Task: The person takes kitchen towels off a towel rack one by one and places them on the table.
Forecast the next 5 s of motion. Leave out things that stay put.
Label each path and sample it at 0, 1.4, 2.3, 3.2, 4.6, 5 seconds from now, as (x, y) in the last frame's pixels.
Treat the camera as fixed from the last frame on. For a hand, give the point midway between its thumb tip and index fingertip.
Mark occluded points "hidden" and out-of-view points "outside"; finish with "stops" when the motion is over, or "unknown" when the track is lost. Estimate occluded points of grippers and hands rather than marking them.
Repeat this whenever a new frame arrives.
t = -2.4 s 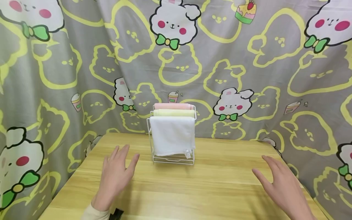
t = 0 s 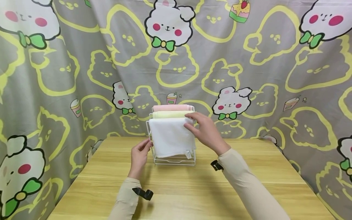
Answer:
white towel: (172, 137) (172, 137) (174, 134) (176, 125) (177, 146) (176, 164)
right hand: (185, 121) (177, 121) (179, 117) (186, 103) (191, 122) (187, 139)

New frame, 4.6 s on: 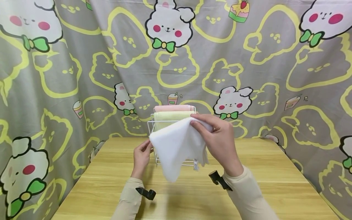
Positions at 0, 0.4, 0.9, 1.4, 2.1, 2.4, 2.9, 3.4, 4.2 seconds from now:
white towel: (178, 145) (178, 164) (178, 177) (181, 185) (181, 181) (183, 181) (184, 184) (184, 185) (183, 189)
right hand: (191, 121) (188, 138) (185, 153) (188, 162) (188, 160) (190, 159) (191, 162) (192, 162) (188, 168)

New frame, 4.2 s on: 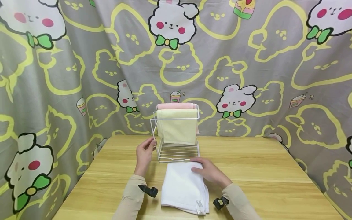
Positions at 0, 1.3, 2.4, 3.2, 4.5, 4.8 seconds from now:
right hand: (191, 166) (206, 159) (198, 163) (208, 138) (186, 111) (185, 111)

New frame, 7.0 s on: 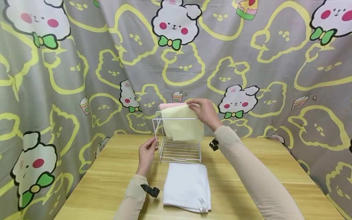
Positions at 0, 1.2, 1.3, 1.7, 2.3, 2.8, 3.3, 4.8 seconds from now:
pale yellow towel: (183, 122) (189, 98) (191, 95) (208, 96) (226, 99) (232, 110) (241, 130) (237, 190)
right hand: (188, 104) (206, 74) (209, 70) (221, 64) (241, 67) (249, 81) (257, 104) (239, 162)

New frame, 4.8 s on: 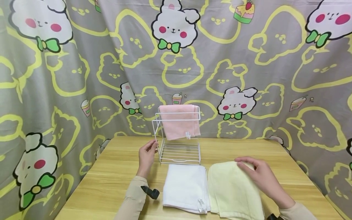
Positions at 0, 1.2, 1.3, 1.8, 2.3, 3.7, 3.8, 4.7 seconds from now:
pale yellow towel: (235, 190) (237, 193) (237, 192) (237, 192) (236, 193) (226, 193) stops
right hand: (237, 162) (239, 167) (239, 168) (241, 172) (236, 172) (214, 109) (211, 106) (189, 104)

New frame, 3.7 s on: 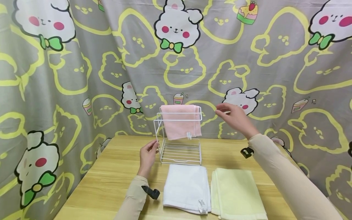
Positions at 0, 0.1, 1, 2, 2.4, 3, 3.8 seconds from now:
pink towel: (181, 122) (181, 122) (181, 122) (181, 122) (181, 121) (183, 119) (183, 110)
right hand: (216, 109) (213, 107) (190, 104) (186, 107) (186, 107) (186, 103) (190, 92)

